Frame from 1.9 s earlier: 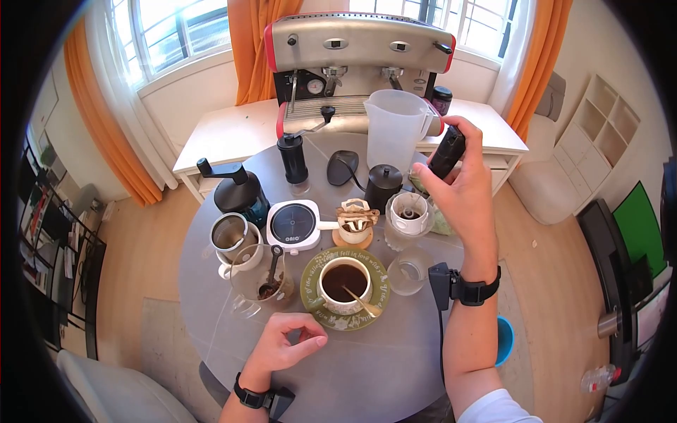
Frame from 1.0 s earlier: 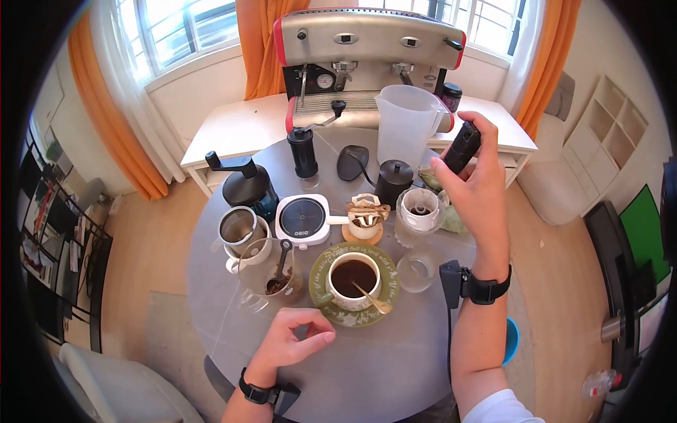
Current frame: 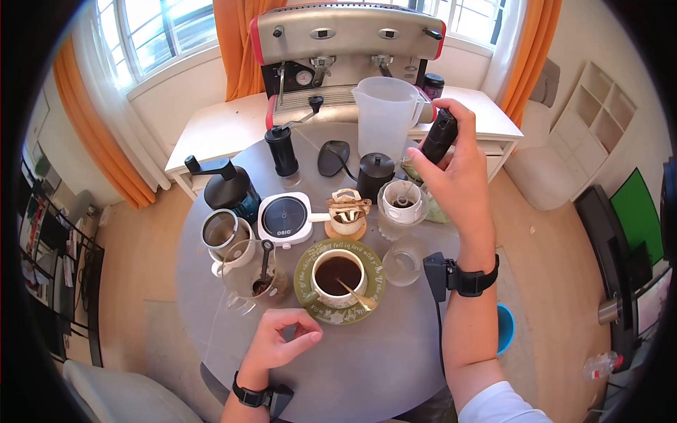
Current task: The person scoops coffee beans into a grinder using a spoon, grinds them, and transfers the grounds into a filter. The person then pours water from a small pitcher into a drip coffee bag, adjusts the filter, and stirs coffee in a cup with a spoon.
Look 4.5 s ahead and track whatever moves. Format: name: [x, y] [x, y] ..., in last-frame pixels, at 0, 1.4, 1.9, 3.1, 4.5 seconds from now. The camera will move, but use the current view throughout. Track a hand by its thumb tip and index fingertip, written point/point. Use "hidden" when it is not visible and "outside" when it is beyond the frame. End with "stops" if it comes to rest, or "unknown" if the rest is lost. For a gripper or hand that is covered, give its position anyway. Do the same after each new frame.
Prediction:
black handheld electric stirrer: [439, 139] [440, 136] [439, 137] [477, 241] [432, 249]
right hand: [417, 151]/[440, 105] [413, 150]/[438, 104] [413, 151]/[441, 104] [485, 236]/[480, 228] [421, 204]/[435, 182]

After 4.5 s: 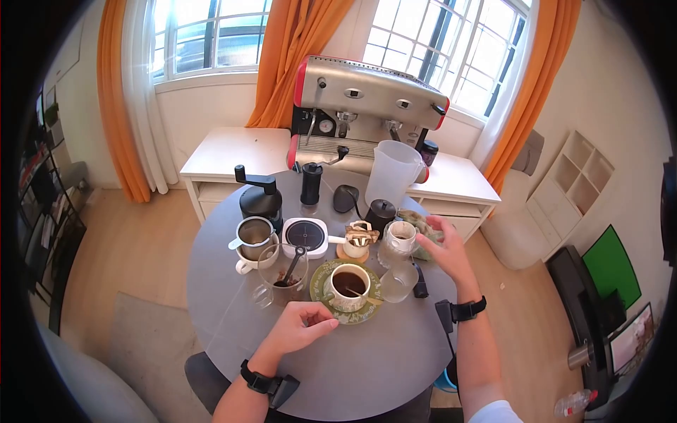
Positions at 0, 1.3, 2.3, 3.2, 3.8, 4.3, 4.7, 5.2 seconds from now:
clear dripper with white paper filter: [401, 236] [404, 233] [399, 235] [410, 222] [407, 225] [400, 235] stops
right hand: [418, 236]/[427, 223] [405, 242]/[411, 215] [399, 254]/[405, 210] [409, 238]/[417, 201] [407, 240]/[413, 205] [401, 250]/[404, 215] [401, 245]/[406, 213] [406, 237]/[412, 210]

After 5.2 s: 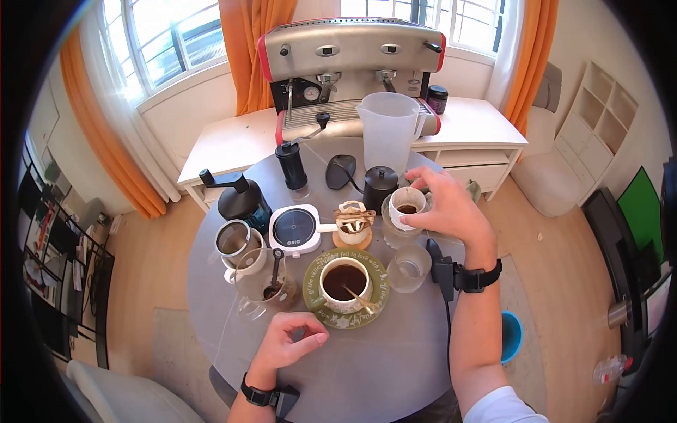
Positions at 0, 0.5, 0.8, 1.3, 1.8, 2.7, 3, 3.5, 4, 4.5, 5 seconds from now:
clear dripper with white paper filter: [407, 207] [407, 209] [407, 210] [425, 194] [420, 242] [422, 256] stops
clear drinking glass: [400, 234] [400, 234] [400, 234] [400, 234] [400, 234] [402, 225] [413, 212] [396, 192] [371, 198] [356, 204] [346, 209]
right hand: [407, 217]/[412, 178] [409, 222]/[411, 181] [407, 232]/[408, 179] [421, 229]/[427, 159] [420, 276]/[415, 213] [408, 240]/[408, 190] [411, 238]/[414, 183] [406, 219]/[392, 166] [390, 217]/[355, 179] [385, 214]/[340, 189] [374, 206]/[325, 193]

